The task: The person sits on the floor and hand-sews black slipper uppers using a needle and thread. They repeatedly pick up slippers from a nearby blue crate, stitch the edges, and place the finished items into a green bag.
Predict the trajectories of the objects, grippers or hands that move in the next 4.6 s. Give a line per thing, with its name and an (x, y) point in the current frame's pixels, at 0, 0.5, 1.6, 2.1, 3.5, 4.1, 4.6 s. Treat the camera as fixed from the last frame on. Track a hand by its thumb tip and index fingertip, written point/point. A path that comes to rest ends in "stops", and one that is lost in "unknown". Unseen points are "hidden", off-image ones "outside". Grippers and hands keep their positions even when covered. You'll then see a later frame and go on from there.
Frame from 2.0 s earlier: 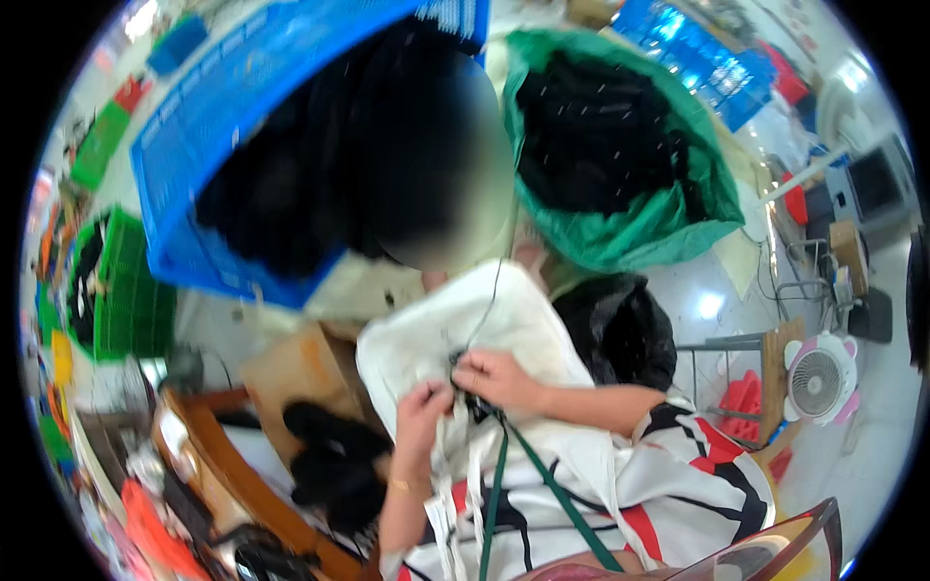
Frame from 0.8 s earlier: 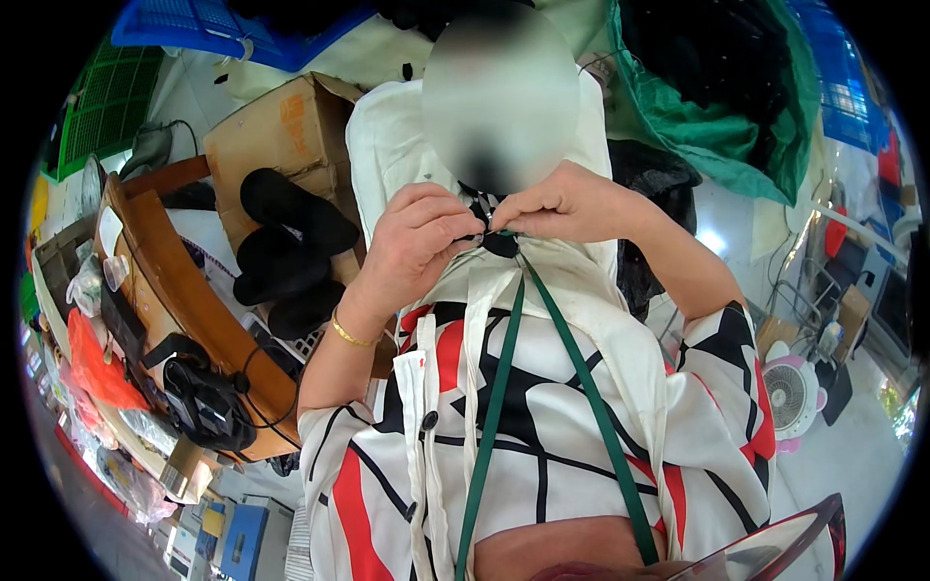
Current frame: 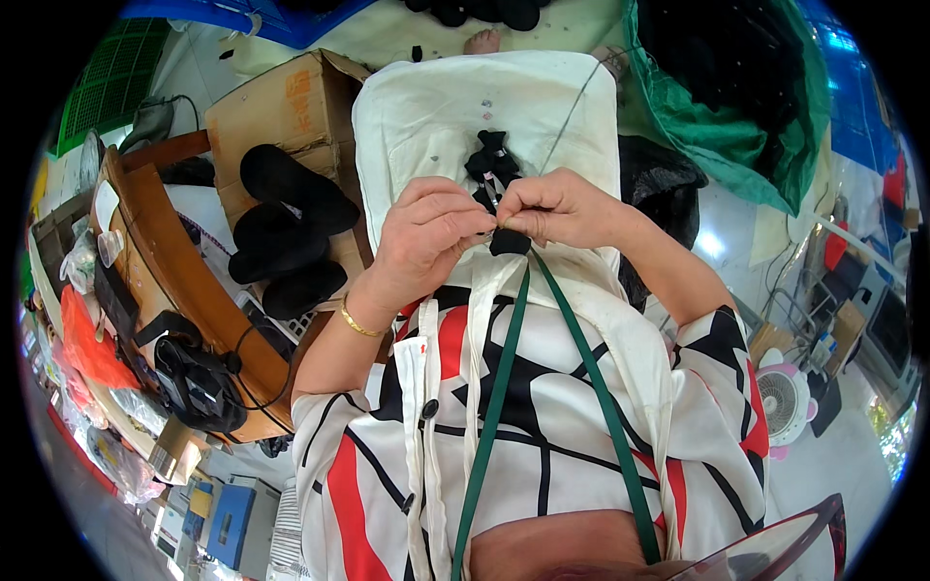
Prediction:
black fabric slipper: (298, 187) (298, 187) (298, 187) (298, 187) (297, 177) (377, 179) (424, 195)
small black bow with rhinestone: (498, 232) (498, 233) (479, 202) (458, 178) hidden hidden hidden
sewing needle with black thread: (497, 222) (495, 223) (484, 202) (820, 175) (509, 158) (498, 120) (455, 129)
left hand: (486, 240)/(490, 222) (483, 242)/(489, 224) (477, 212)/(476, 197) (441, 187)/(440, 177) (295, 155)/(291, 166) (360, 226)/(349, 201) (419, 232)/(413, 229)
right hand: (510, 228)/(505, 229) (516, 230)/(507, 233) (480, 260)/(476, 258) (839, 191)/(836, 190) (503, 165)/(503, 170) (500, 139)/(497, 148) (454, 138)/(452, 144)

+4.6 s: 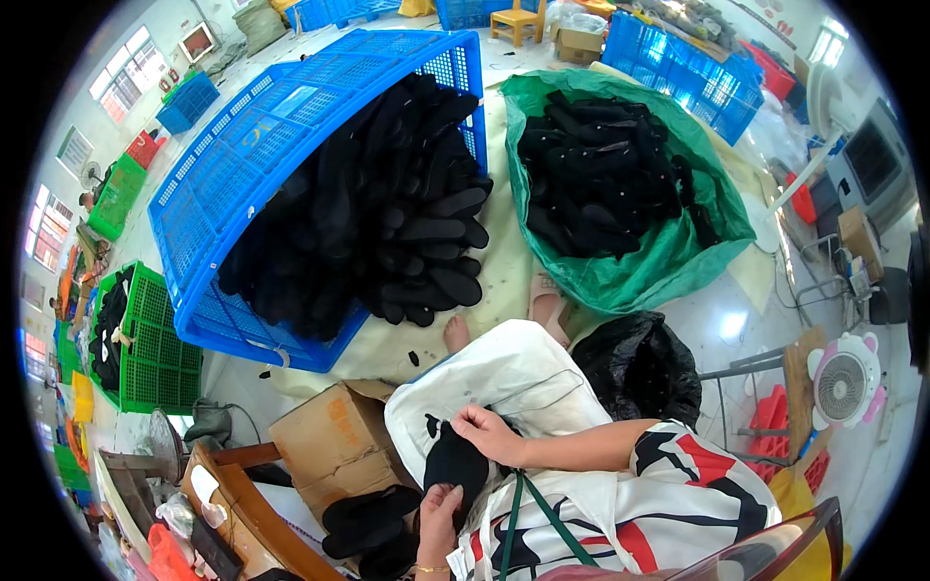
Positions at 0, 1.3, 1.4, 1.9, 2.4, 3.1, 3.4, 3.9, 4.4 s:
black fabric slipper: (453, 468) (428, 469) (430, 470) (431, 470) (432, 470) (433, 473) (437, 474) (438, 488) (425, 441)
sewing needle with black thread: (452, 418) (453, 457) (452, 460) (451, 461) (453, 461) (451, 455) (441, 450) (449, 442) (664, 160)
left hand: (460, 492)/(456, 492) (441, 465)/(437, 461) (440, 465)/(437, 461) (441, 465)/(438, 462) (441, 466)/(439, 462) (446, 468)/(449, 462) (458, 467)/(453, 458) (473, 463)/(475, 462) (456, 452)/(444, 448)
right hand: (454, 425)/(455, 429) (467, 460)/(467, 459) (467, 462)/(466, 459) (467, 462)/(466, 461) (464, 463)/(462, 460) (455, 461)/(457, 453) (450, 458)/(447, 448) (452, 443)/(455, 444) (682, 148)/(679, 157)

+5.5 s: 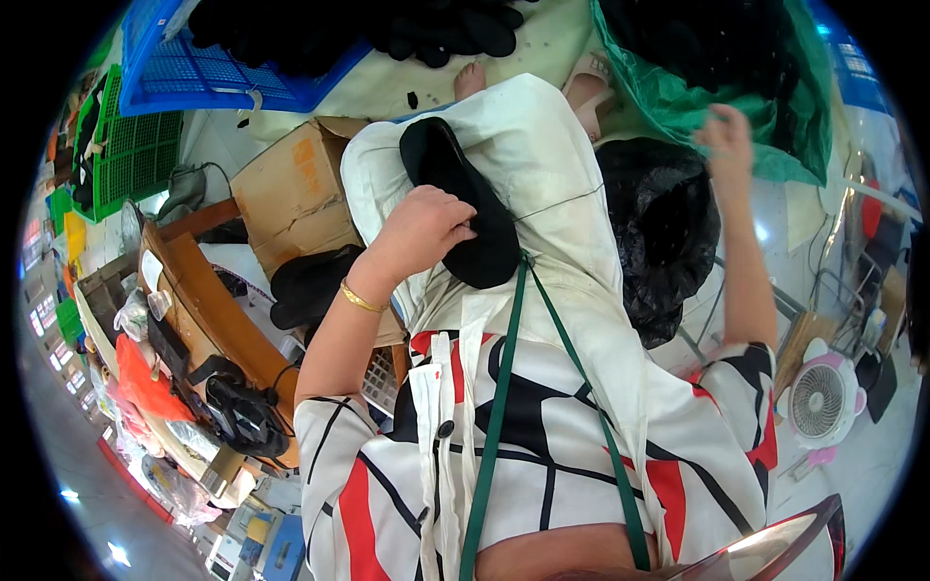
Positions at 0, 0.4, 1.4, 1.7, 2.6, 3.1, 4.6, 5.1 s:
small black bow with rhinestone: hidden hidden (468, 235) (468, 236) (481, 230) (484, 231) (452, 253) (457, 263)
sewing needle with black thread: (709, 113) (513, 196) (473, 233) (473, 233) (488, 236) (488, 239) (449, 240) (468, 192)
left hand: (465, 232)/(467, 215) (468, 239)/(464, 225) (456, 229)/(463, 229) (458, 230)/(462, 227) (479, 236)/(475, 233) (478, 242)/(477, 238) (452, 252)/(451, 243) (456, 264)/(455, 251)
right hand: (712, 119)/(715, 109) (524, 199)/(516, 200) (492, 243)/(486, 238) (492, 242)/(485, 237) (490, 238)/(494, 245) (489, 244)/(494, 226) (456, 248)/(462, 241) (478, 190)/(474, 203)

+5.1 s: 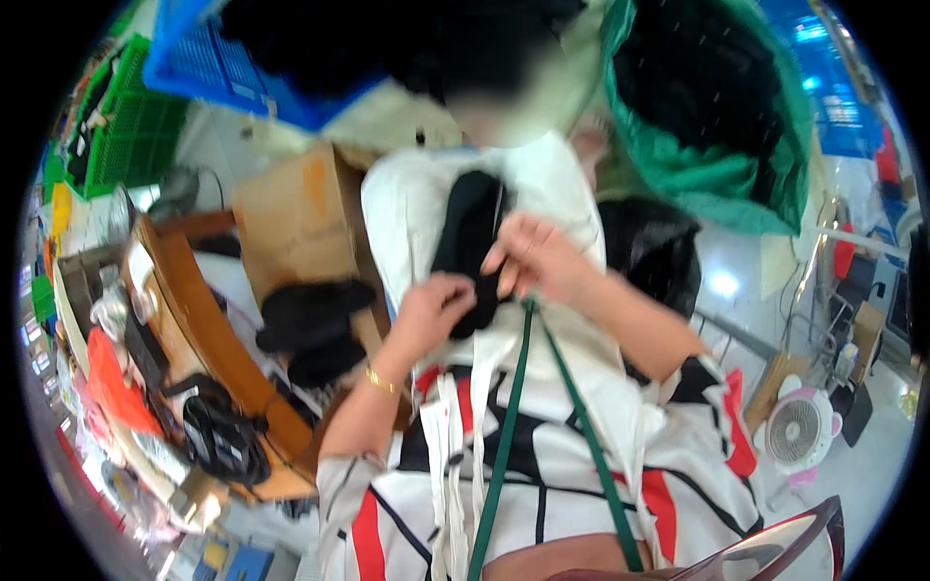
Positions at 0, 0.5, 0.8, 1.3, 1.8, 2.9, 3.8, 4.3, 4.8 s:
sewing needle with black thread: (497, 232) (540, 212) (563, 201) (597, 186) (478, 294) (471, 295) (452, 241) (511, 177) (581, 108)
left hand: (470, 301)/(469, 289) (463, 315)/(466, 301) (458, 310)/(464, 298) (453, 316)/(465, 301) (459, 315)/(469, 302) (459, 314)/(464, 303) (461, 313)/(465, 301) stops

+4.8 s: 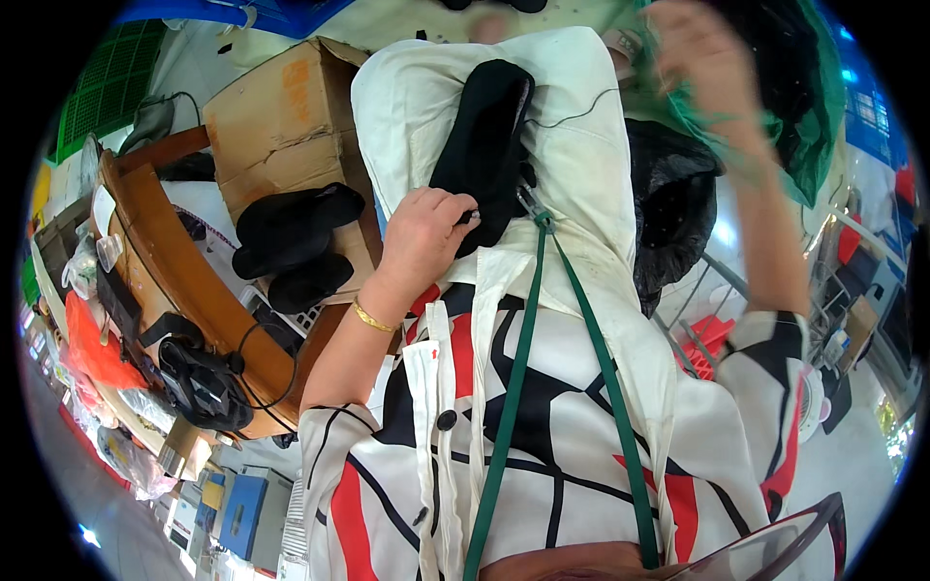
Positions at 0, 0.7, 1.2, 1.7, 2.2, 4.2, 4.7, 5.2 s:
black fabric slipper: (482, 154) (483, 150) (482, 150) (485, 149) (488, 144) (485, 150) (483, 147) (401, 166)
small black bow with rhinestone: (472, 216) (471, 211) (472, 211) (470, 214) (461, 214) (470, 202) (475, 198) (349, 175)
sewing needle with black thread: (650, 13) (481, 213) (480, 213) (475, 203) (469, 188) hidden hidden hidden
left hand: (469, 222)/(468, 208) (463, 219)/(456, 209) (463, 218)/(457, 212) (468, 221)/(462, 212) (463, 222)/(461, 210) (466, 205)/(459, 200) (462, 228)/(430, 225) (318, 133)/(324, 110)
right hand: (655, 42)/(640, 33) (499, 222)/(501, 218) (498, 224)/(501, 219) (482, 218)/(492, 206) (469, 198)/(475, 192) unknown

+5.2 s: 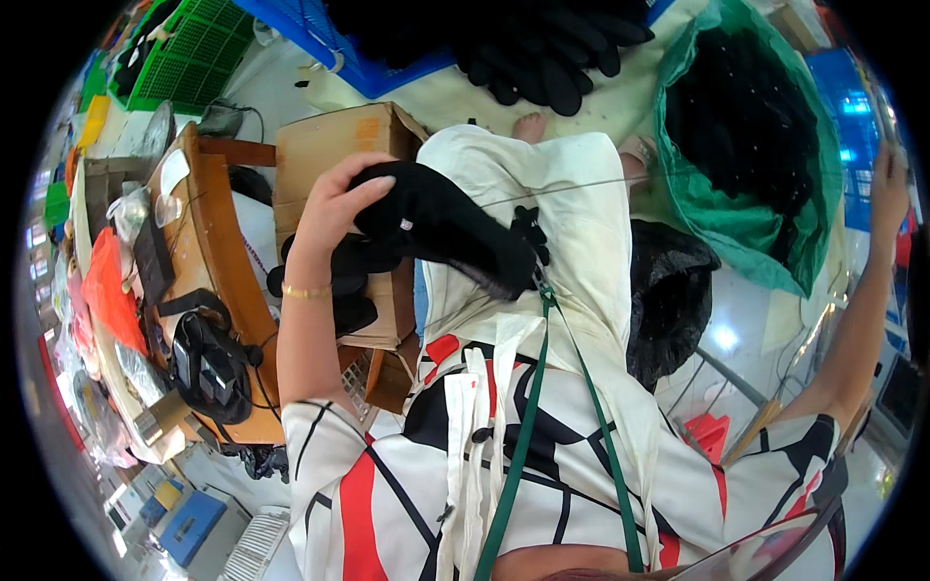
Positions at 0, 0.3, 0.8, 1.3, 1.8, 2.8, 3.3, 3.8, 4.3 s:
black fabric slipper: (446, 227) (472, 229) (467, 219) (466, 215) (460, 209) (469, 214) stops
small black bow with rhinestone: (405, 225) (451, 193) (449, 191) (451, 191) (454, 195) (449, 187) (454, 195) (450, 191) hidden
sewing needle with black thread: (886, 145) (848, 183) (551, 172) (498, 189) (471, 172) (486, 156) (500, 227) (494, 203) (590, 269)
left hand: (389, 185)/(395, 169) (442, 146)/(436, 138) (450, 192)/(426, 212) (444, 192)/(442, 194) (447, 208)/(442, 193) (442, 175)/(441, 192) (438, 175)/(438, 193) (438, 182)/(431, 189) (466, 192)/(444, 184)
right hand: (884, 150)/(887, 151) (846, 182)/(848, 181) (558, 180)/(553, 169) (505, 197)/(509, 189) (473, 208)/(468, 188) (498, 126)/(502, 145) (541, 182)/(542, 213) (529, 174)/(523, 200) (598, 284)/(596, 272)

